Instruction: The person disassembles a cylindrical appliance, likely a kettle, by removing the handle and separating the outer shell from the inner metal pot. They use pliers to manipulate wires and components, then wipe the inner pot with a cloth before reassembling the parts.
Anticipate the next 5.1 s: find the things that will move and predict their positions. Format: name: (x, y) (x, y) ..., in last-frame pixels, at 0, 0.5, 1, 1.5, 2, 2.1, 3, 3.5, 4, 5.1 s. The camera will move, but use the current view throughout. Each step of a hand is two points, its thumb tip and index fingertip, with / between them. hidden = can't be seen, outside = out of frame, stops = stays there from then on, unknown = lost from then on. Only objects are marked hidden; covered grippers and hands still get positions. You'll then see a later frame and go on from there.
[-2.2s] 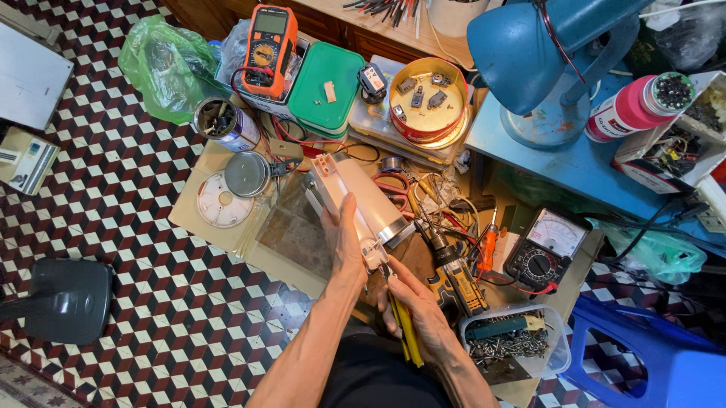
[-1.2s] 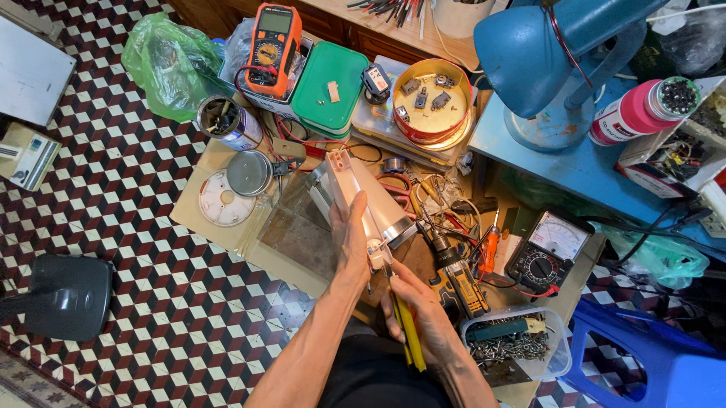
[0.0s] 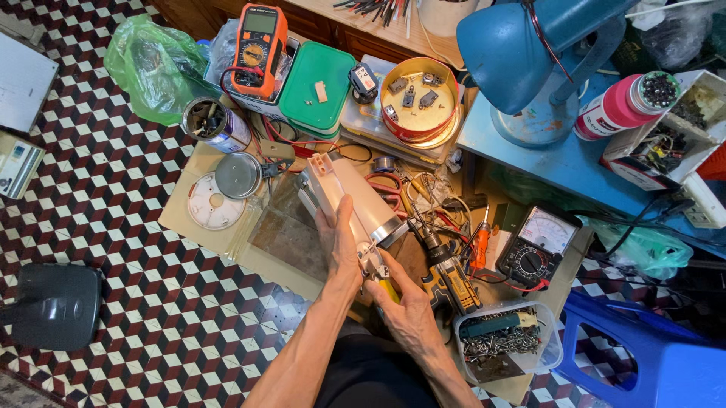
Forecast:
pink plastic kettle handle: (341, 211) (339, 212) (339, 212) (336, 211) (330, 215) (328, 215) (335, 219) (348, 262) (344, 257) (363, 274)
yellow utility knife: (387, 292) (406, 326) (404, 325) (392, 321) (378, 287) (375, 287) (390, 300) (397, 310) (372, 276) (403, 335)
left hand: (345, 200)/(330, 196) (340, 203)/(326, 203) (343, 202)/(322, 203) (338, 201)/(325, 202) (330, 203)/(324, 205) (329, 203)/(325, 203) (336, 208)/(336, 212) (325, 245)/(363, 272) (347, 256)/(344, 230) (371, 266)/(381, 247)
right hand: (369, 286)/(379, 251) (401, 274)/(379, 260) (395, 278)/(381, 261) (387, 274)/(370, 260) (366, 286)/(371, 248) (364, 286)/(369, 247) (377, 269)/(382, 242) (364, 252)/(363, 242) (358, 239)/(357, 247) (392, 269)/(382, 256)

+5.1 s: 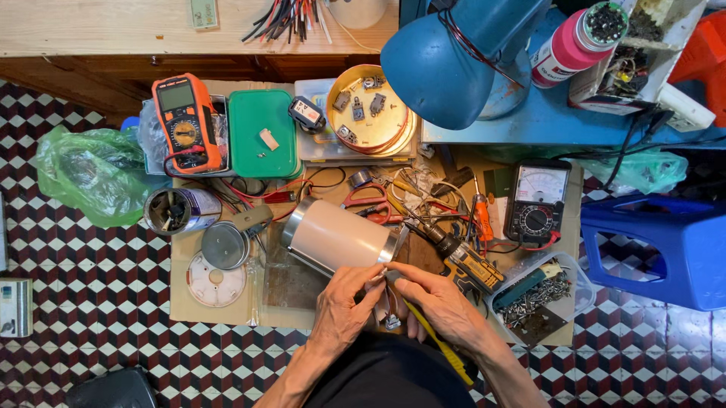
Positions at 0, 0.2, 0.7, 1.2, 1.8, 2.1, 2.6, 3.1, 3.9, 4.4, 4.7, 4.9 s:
pink plastic kettle handle: (377, 297) (377, 299) (347, 286) (357, 286) (361, 287) (362, 287) (364, 290) (359, 287) (360, 287) (391, 304) (375, 301) (371, 299)
yellow utility knife: (437, 339) (440, 347) (460, 363) (434, 326) hidden hidden hidden (416, 296) (465, 372) (450, 358) (426, 342) (422, 343)
left hand: (381, 287)/(382, 263) (382, 289)/(384, 265) (380, 292)/(383, 265) (388, 284)/(386, 261) (389, 288)/(392, 263) (393, 285)/(395, 261) (394, 284)/(394, 263) (390, 290)/(393, 265) (389, 296)/(395, 268) (393, 285)/(394, 265) (376, 268)/(379, 257) (370, 266)/(377, 265)
right hand: (402, 281)/(388, 268) (401, 287)/(388, 270) (404, 294)/(393, 278) (407, 289)/(399, 272) (410, 292)/(404, 264) (421, 292)/(414, 272) (413, 290)/(404, 263) (412, 296)/(411, 281) (409, 298)/(404, 318) (430, 276)/(409, 287) (438, 283)/(412, 271) (436, 283)/(405, 272)

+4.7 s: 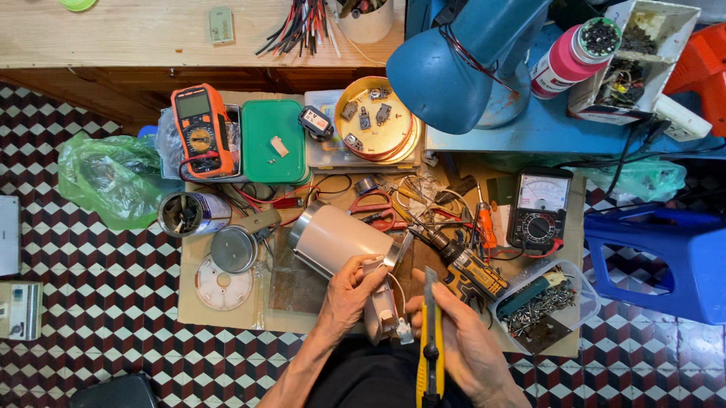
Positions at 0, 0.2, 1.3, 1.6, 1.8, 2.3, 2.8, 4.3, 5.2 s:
pink plastic kettle handle: (380, 304) (376, 302) (372, 306) (375, 312) (375, 315) (372, 316) (374, 328) (379, 314) (365, 300)
yellow utility knife: (430, 345) (426, 345) (409, 353) (415, 366) (416, 369) (415, 379) (416, 384) (422, 341) (438, 323)
left hand: (381, 271)/(385, 261) (375, 269)/(382, 268) (372, 292)/(378, 278) (375, 302)/(378, 283) (375, 304)/(380, 285) (370, 316)/(374, 289) (369, 323)/(377, 298) (384, 292)/(386, 278) (381, 265)/(386, 281)
right hand: (442, 285)/(416, 275) (440, 285)/(410, 275) (384, 290)/(374, 272) (386, 300)/(378, 280) (387, 305)/(379, 284) (380, 319)/(381, 293) (379, 330)/(378, 305) (405, 279)/(392, 278) (409, 268)/(406, 269)

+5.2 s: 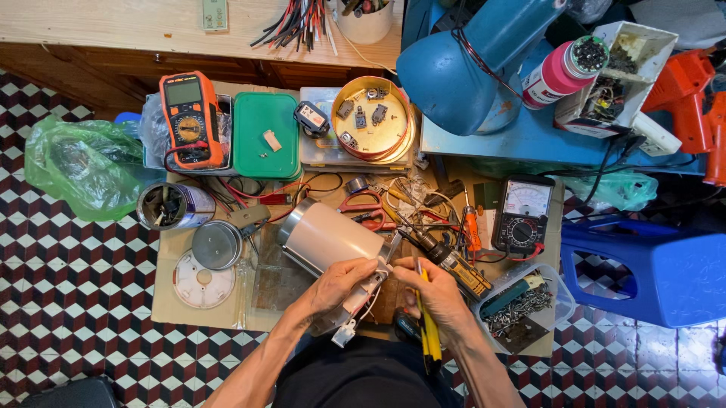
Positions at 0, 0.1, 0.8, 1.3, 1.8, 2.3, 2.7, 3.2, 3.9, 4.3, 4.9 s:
pink plastic kettle handle: (354, 299) (353, 300) (357, 281) (341, 285) (339, 290) (339, 298) (341, 297) (342, 297) (348, 301) (346, 312) (347, 296)
yellow utility knife: (428, 322) (423, 324) (405, 298) (408, 340) (394, 313) (396, 322) (392, 318) (408, 328) (391, 315) (391, 320) (412, 340)
left hand: (371, 264)/(375, 281) (373, 263)/(377, 279) (358, 298)/(368, 263) (352, 301)/(369, 266) (347, 314)/(371, 278) (345, 323)/(374, 289) (350, 319)/(374, 280) (349, 316)/(371, 281) (362, 319)/(372, 282) (358, 330)/(377, 292) (363, 299)/(350, 278)
right hand: (401, 268)/(397, 269) (392, 272)/(391, 273) (397, 291)/(387, 277) (398, 297)/(383, 286) (382, 316)/(374, 285) (377, 323)/(369, 294) (382, 314)/(376, 288) (399, 295)/(383, 306) (387, 298)/(379, 304) (385, 312)/(381, 326) (385, 301)/(382, 302)

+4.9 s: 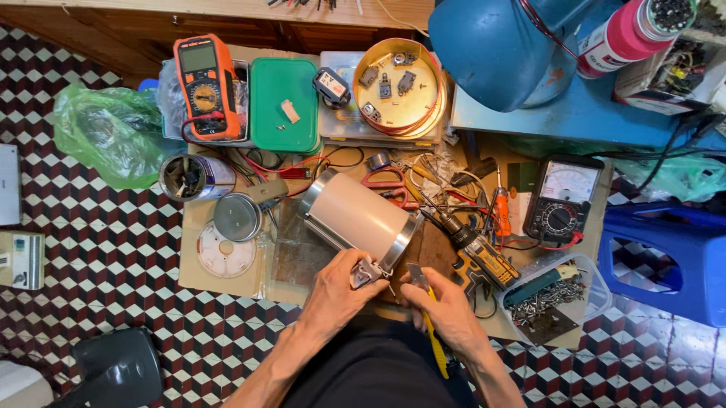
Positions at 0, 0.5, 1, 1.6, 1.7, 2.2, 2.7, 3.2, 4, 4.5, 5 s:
pink cylindrical kettle body: (357, 220) (357, 220) (357, 220) (358, 211) (357, 215) (359, 249) (376, 251) (367, 259) (354, 258) (368, 265) (373, 260)
pink plastic kettle handle: (365, 278) (368, 276) (365, 282) (379, 273) (381, 274) (373, 284) (378, 276) (377, 271) (349, 268) (367, 260) (381, 260)
yellow utility knife: (432, 326) (445, 288) (428, 242) stops
left hand: (383, 283)/(370, 259) (383, 284)/(369, 249) (392, 277)/(375, 240) (338, 192)/(320, 174) (324, 179)/(306, 158) (317, 253)/(334, 260) (353, 281)/(344, 262) (373, 297)/(364, 269) (343, 299)/(334, 282) (374, 283)/(365, 277) (369, 303)/(360, 294)
right hand: (406, 285)/(402, 285) (441, 240)/(449, 227) (361, 321)/(381, 282) (367, 287)/(397, 254) (379, 285)/(400, 257) (388, 281)/(392, 265) (366, 289)/(394, 269) (415, 249)/(413, 246) (387, 226)/(385, 228) (395, 226)/(387, 222) (410, 220)/(400, 220)

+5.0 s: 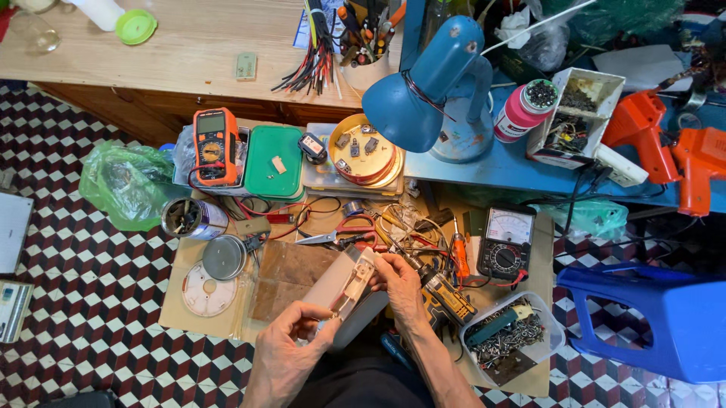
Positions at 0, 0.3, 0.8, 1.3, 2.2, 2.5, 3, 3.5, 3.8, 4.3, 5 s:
pink cylindrical kettle body: (343, 292) (345, 294) (339, 298) (346, 298) (328, 302) (338, 290) (339, 297) (346, 302) stops
pink plastic kettle handle: (349, 292) (354, 305) (349, 319) (399, 266) (313, 257) (329, 315) (354, 326) (350, 330) (349, 328) (351, 323) (367, 322)
left hand: (334, 324)/(327, 318) (333, 295)/(338, 293) (320, 274)/(332, 265) (362, 308)/(360, 232) (368, 319)/(350, 285) (358, 342)/(353, 287) (356, 344)/(341, 332) (350, 346)/(339, 338) (351, 341)/(340, 332) (352, 333)/(347, 326) (376, 320)/(368, 307)
right hand: (377, 260)/(370, 261) (387, 267)/(378, 268) (362, 304)/(358, 298) (367, 283)/(368, 266) (367, 282)/(354, 277) (368, 293)/(357, 297) (376, 320)/(385, 294) (363, 336)/(369, 337) (366, 332)/(373, 334) (363, 330)/(368, 335) (388, 331)/(392, 327)

